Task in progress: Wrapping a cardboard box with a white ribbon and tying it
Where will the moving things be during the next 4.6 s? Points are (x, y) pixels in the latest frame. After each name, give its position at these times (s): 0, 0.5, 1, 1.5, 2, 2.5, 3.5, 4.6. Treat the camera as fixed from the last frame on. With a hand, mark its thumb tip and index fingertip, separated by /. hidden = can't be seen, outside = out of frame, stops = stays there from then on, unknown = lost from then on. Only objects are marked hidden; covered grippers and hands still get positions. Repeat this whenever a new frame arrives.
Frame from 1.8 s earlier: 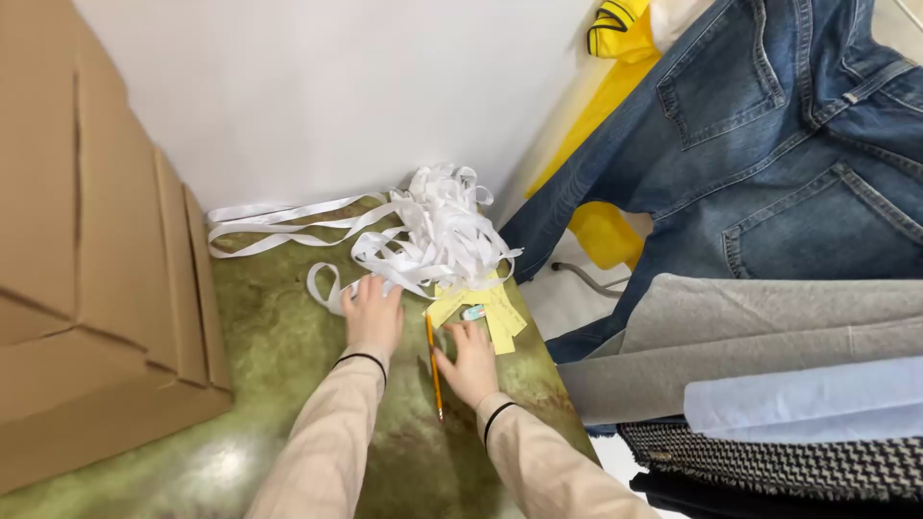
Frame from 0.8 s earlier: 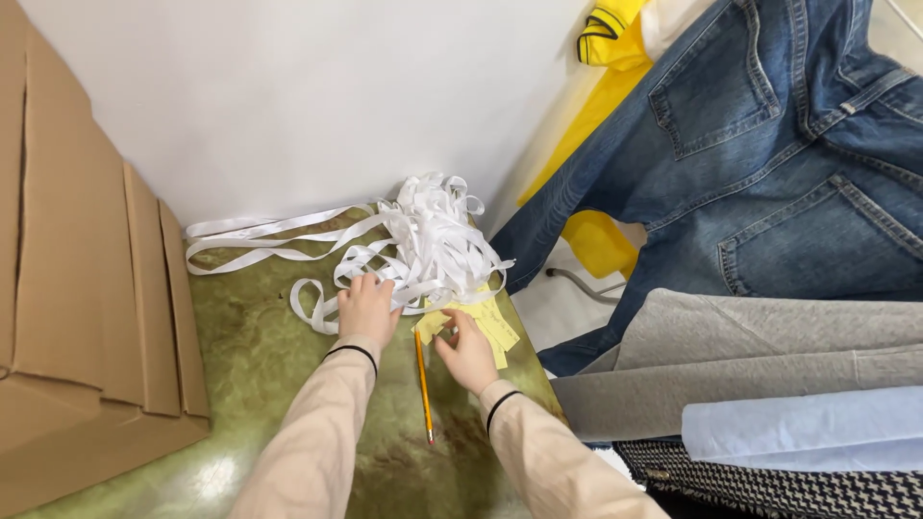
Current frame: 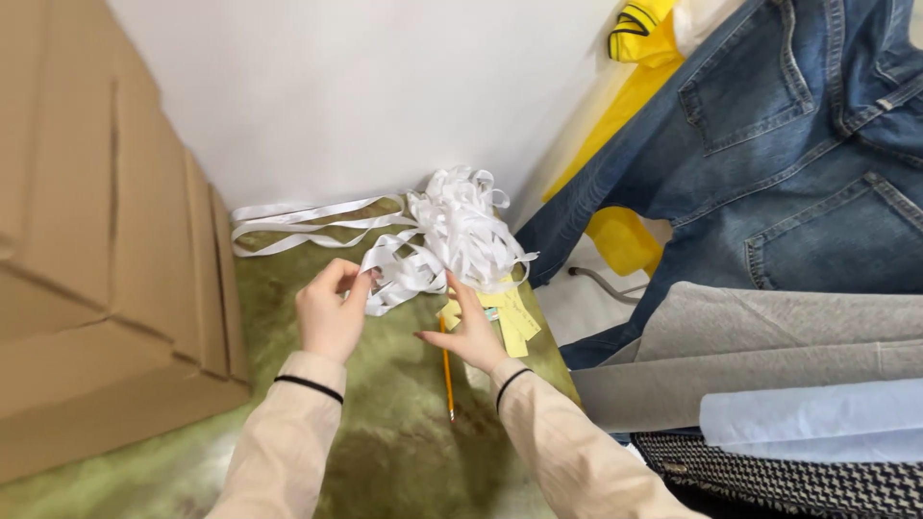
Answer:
long white ribbon: (361, 259) (347, 345) outside (357, 402) (331, 427) (347, 392) (356, 432) outside
left hand: (367, 279)/(365, 280) (312, 454)/(340, 443) (398, 391)/(380, 337) (334, 482)/outside outside (331, 502)/(305, 460) (376, 454)/(382, 449) (281, 457)/(338, 459)
right hand: (420, 335)/(447, 272) (341, 318)/(359, 348) outside (446, 374)/(447, 358) (398, 360)/(403, 354) (380, 309)/(391, 313) outside outside

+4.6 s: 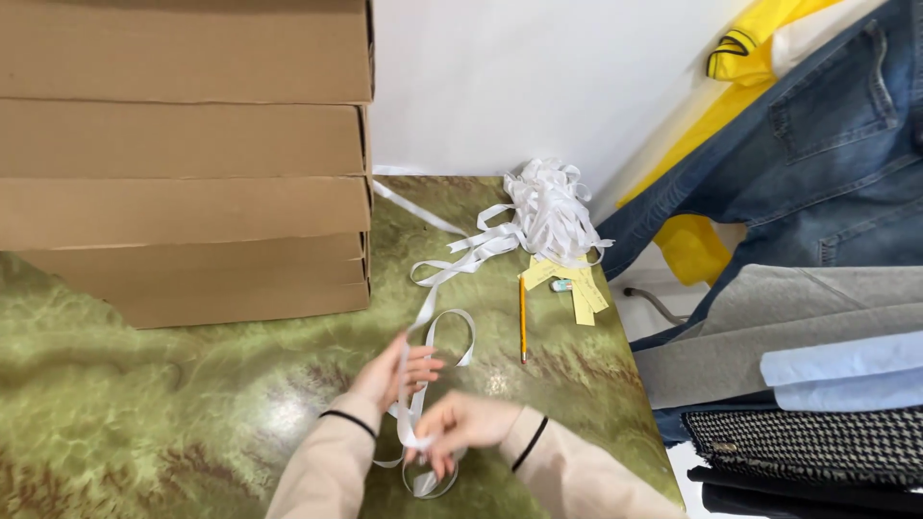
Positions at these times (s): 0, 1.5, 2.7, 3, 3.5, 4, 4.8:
long white ribbon: (408, 389) (421, 409) (437, 442) (439, 472) (353, 445) (184, 480) (212, 430)
left hand: (402, 332)/(437, 351) (430, 382)/(448, 390) (465, 410)/(442, 357) (445, 397)/(458, 414) (172, 421)/(220, 415) outside (120, 458)/(120, 418)
right hand: (426, 459)/(408, 459) (472, 355)/(466, 371) (447, 334)/(424, 328) (441, 396)/(416, 354) (437, 426)/(438, 396) (363, 410)/(370, 391) (368, 434)/(382, 416)

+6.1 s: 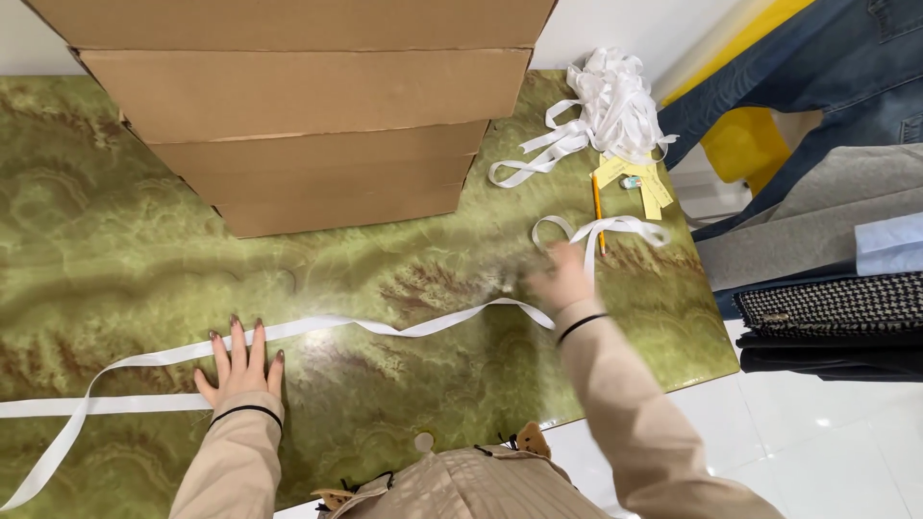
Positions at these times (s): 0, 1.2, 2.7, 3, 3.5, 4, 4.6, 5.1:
long white ribbon: (368, 326) (346, 322) (370, 320) (368, 313) (366, 311) (349, 310) stops
left hand: (278, 355)/(259, 325) (251, 360)/(240, 330) (271, 352)/(249, 322) (263, 351)/(241, 322) (259, 351)/(239, 322) (256, 349)/(233, 324) (249, 327)/(216, 302) (135, 181)/(42, 131)
right hand: (533, 250)/(553, 238) (521, 295)/(523, 286) (538, 291)/(537, 298) (551, 266)/(549, 252) (478, 317)/(487, 286) (480, 306)/(489, 273) (483, 275)/(498, 239) (519, 152)/(575, 90)

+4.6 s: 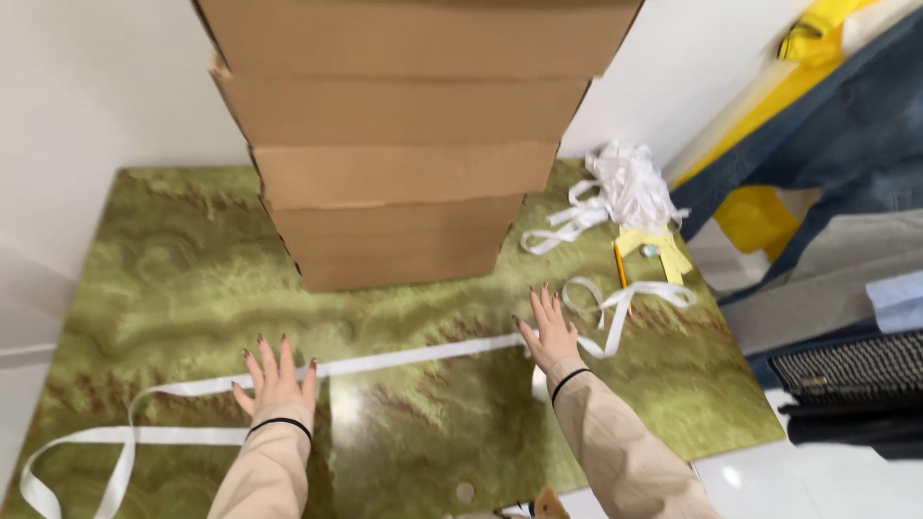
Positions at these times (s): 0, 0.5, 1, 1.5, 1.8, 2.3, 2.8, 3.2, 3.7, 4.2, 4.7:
left hand: (313, 364)/(286, 342) (273, 228)/(221, 194) outside unknown
right hand: (518, 322)/(531, 291) (551, 209)/(591, 166) outside unknown

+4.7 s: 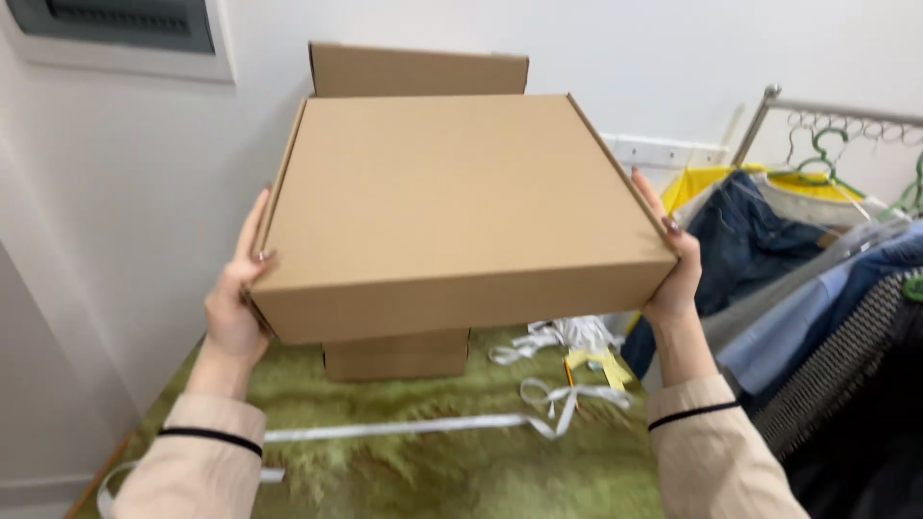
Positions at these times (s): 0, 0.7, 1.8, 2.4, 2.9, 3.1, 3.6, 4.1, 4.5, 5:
long white ribbon: (389, 428) (389, 428) (389, 428) (389, 428) (338, 335) (332, 340) (318, 335) (303, 332) (285, 344) (281, 313)
flat brown cardboard box: (454, 216) (487, 488) (403, 423) (402, 436) stops
left hand: (265, 266)/(271, 185) outside/(339, 477) (322, 445)/(315, 431) (287, 450)/(271, 472) (291, 459)/(276, 448) (285, 462)/(273, 454) (276, 475)/(267, 468) (282, 473)/(270, 477) (276, 491)/(266, 487) (266, 509)/(246, 498)
right hand: (667, 228)/(639, 171) (645, 488)/(626, 442) (497, 433)/(499, 416) (540, 431)/(544, 438) (546, 437)/(551, 436) (548, 435)/(549, 438) (525, 385)/(525, 394) (442, 338)/(437, 347) (315, 323)/(312, 329) (236, 307)/(263, 311)

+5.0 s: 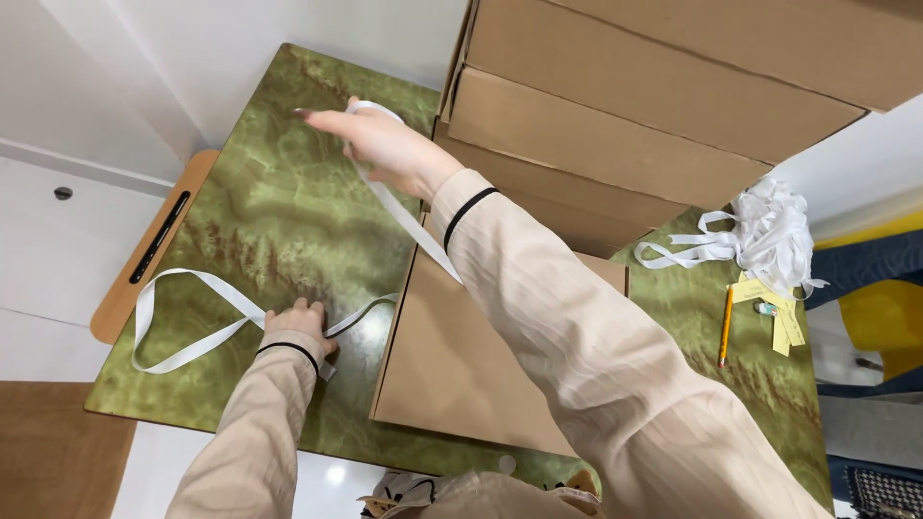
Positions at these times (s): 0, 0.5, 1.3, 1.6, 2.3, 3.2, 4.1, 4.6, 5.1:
long white ribbon: (404, 219) (425, 247) (442, 236) (421, 232) (537, 279) (536, 293) (539, 288) stops
left hand: (338, 341)/(317, 320) (330, 334)/(320, 319) (365, 270)/(359, 262) (389, 244)/(383, 231) (450, 270)/(446, 234) (441, 259)/(438, 256) (457, 260)/(463, 236) (458, 265)/(447, 260) (450, 320)/(436, 314)
right hand: (305, 117)/(348, 110) (395, 231)/(398, 209) (381, 291)/(380, 284) (427, 258)/(424, 259) (698, 252)/(701, 243) (682, 292)/(715, 264) (588, 313)/(594, 288) (588, 302)/(592, 296) (598, 265)/(601, 262)

